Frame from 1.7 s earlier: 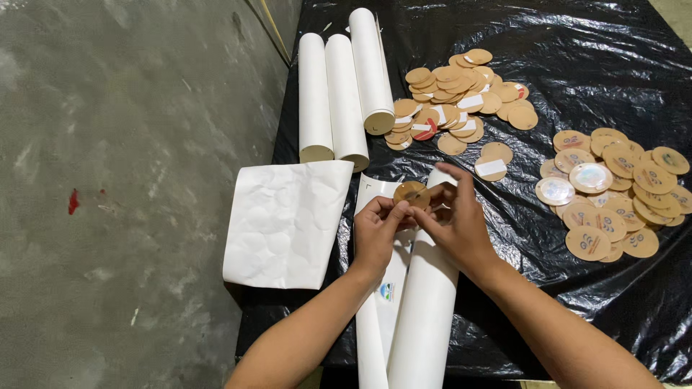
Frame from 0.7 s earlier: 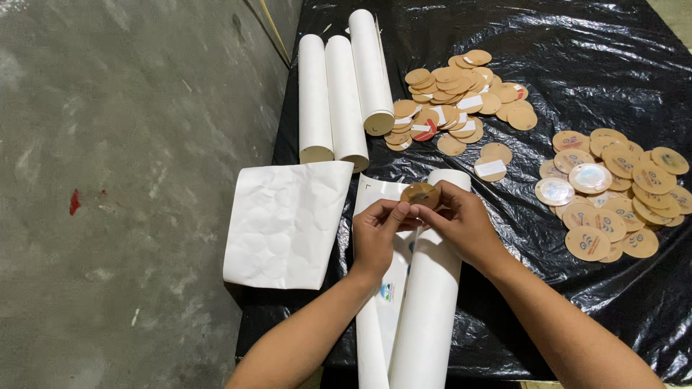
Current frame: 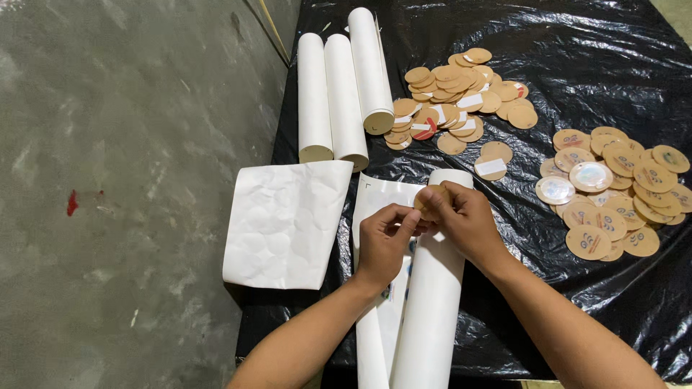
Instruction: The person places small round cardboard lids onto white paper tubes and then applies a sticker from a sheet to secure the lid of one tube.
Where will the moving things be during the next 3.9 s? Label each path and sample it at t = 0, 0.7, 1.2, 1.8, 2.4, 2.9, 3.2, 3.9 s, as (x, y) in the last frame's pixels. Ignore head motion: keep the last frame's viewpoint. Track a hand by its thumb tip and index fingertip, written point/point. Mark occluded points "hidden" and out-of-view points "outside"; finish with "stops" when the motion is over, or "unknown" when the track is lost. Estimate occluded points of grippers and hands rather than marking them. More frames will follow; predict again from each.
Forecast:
round cardboard disc with printed sticker: (430, 202) (429, 202) (418, 200) (559, 133) (582, 170) hidden hidden hidden
small stack of cardboard discs with shiny blue-white top: (590, 176) (590, 176) (590, 176) hidden hidden (571, 166) (559, 171) (494, 240)
left hand: (419, 210)/(424, 219) (415, 209)/(419, 217) (400, 201)/(407, 210) (421, 218)/(421, 223) stops
right hand: (427, 190)/(433, 212) (422, 202)/(432, 209) (413, 209)/(414, 177) (559, 134)/(577, 114) (592, 156)/(617, 145) (561, 184)/(577, 177) (550, 194)/(560, 175) (491, 253)/(499, 245)

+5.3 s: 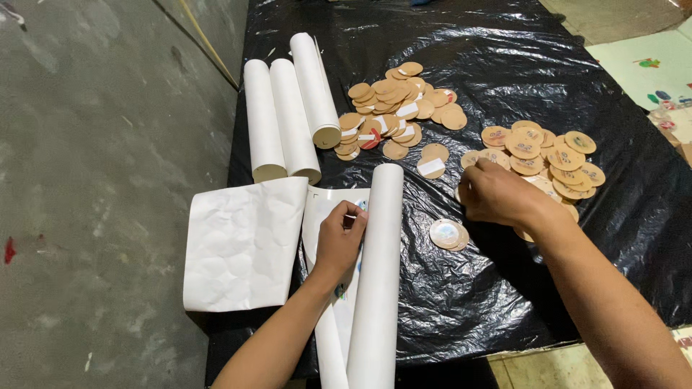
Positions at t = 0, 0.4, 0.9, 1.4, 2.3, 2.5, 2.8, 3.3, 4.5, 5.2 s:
cardboard disc with shiny white face: (465, 190) (491, 162) (485, 160) hidden hidden hidden hidden hidden hidden hidden
tall stack of printed cardboard discs: hidden hidden hidden (464, 163) (489, 171) (490, 172) (486, 157) (482, 170) (517, 136) (526, 162)
right hand: (467, 210)/(466, 188) (479, 163)/(483, 149) (491, 175)/(483, 172) (467, 181)/(452, 155) (488, 186)/(479, 164) (491, 184)/(482, 164) (481, 175)/(476, 151) (481, 196)/(473, 164) (508, 153)/(506, 127) (522, 185)/(526, 161)

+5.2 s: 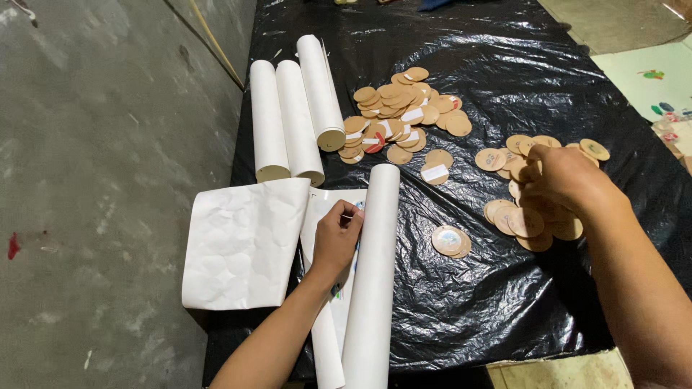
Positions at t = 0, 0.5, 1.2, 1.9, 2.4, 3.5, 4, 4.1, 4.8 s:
tall stack of printed cardboard discs: (532, 171) (517, 170) (482, 176) (465, 178) (494, 162) stops
right hand: (527, 194)/(532, 170) (520, 186)/(504, 163) (481, 196)/(474, 173) (461, 191)/(455, 175) (499, 140)/(494, 130) (537, 147)/(541, 121) (519, 139)/(507, 130) (529, 137)/(500, 132) (525, 168)/(513, 138)

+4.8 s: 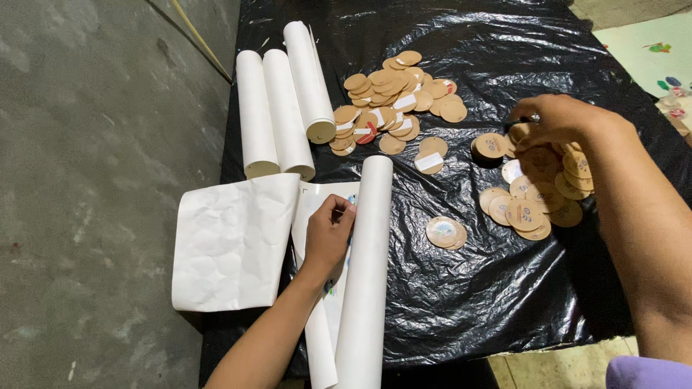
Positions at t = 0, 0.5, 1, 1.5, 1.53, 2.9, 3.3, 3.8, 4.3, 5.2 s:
small stack of cardboard discs with shiny blue-white top: (443, 231) (443, 231) (443, 231) (443, 231) (443, 231) (442, 230) (443, 230) (443, 205) stops
right hand: (523, 154)/(510, 122) (562, 126)/(550, 104) (575, 146)/(578, 130) (549, 159)/(537, 148) (550, 159)/(536, 147) (458, 254)/(433, 229) (452, 242)/(440, 231) (530, 194)/(530, 183) (518, 191)/(505, 175) (481, 166)/(464, 137)

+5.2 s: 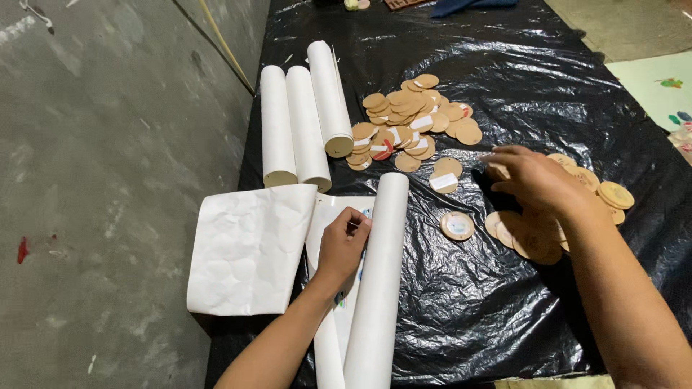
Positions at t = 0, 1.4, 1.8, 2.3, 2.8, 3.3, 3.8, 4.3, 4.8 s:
tall stack of printed cardboard discs: (497, 169) (522, 137) stops
handful of printed cardboard discs: hidden hidden (527, 173) (561, 171) (551, 183) (534, 193) (544, 191) (512, 220) (514, 217)
right hand: (495, 189)/(479, 159) (526, 162)/(568, 136) (524, 186)/(524, 179) (550, 190)/(550, 163) (542, 201)/(539, 190) (537, 213)/(522, 188) (544, 210)/(528, 185) (509, 237)/(508, 220) (511, 228)/(502, 216)

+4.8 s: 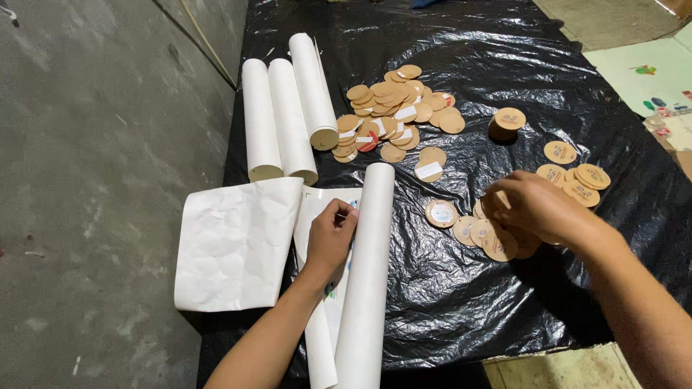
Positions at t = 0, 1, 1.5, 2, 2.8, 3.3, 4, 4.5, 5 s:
handful of printed cardboard discs: (497, 202) (492, 210) (517, 135) (508, 113) (495, 116) (497, 111) (510, 112) stops
small bunch of printed cardboard discs: hidden hidden hidden hidden hidden hidden (562, 183) (557, 200) (556, 208)
right hand: (495, 212)/(486, 201) (503, 212)/(480, 208) (516, 165)/(504, 145) (510, 127)/(496, 108) (492, 134)/(487, 130) (492, 136)/(474, 99) (547, 189)/(564, 176) (559, 224)/(543, 196) (567, 227)/(535, 198)

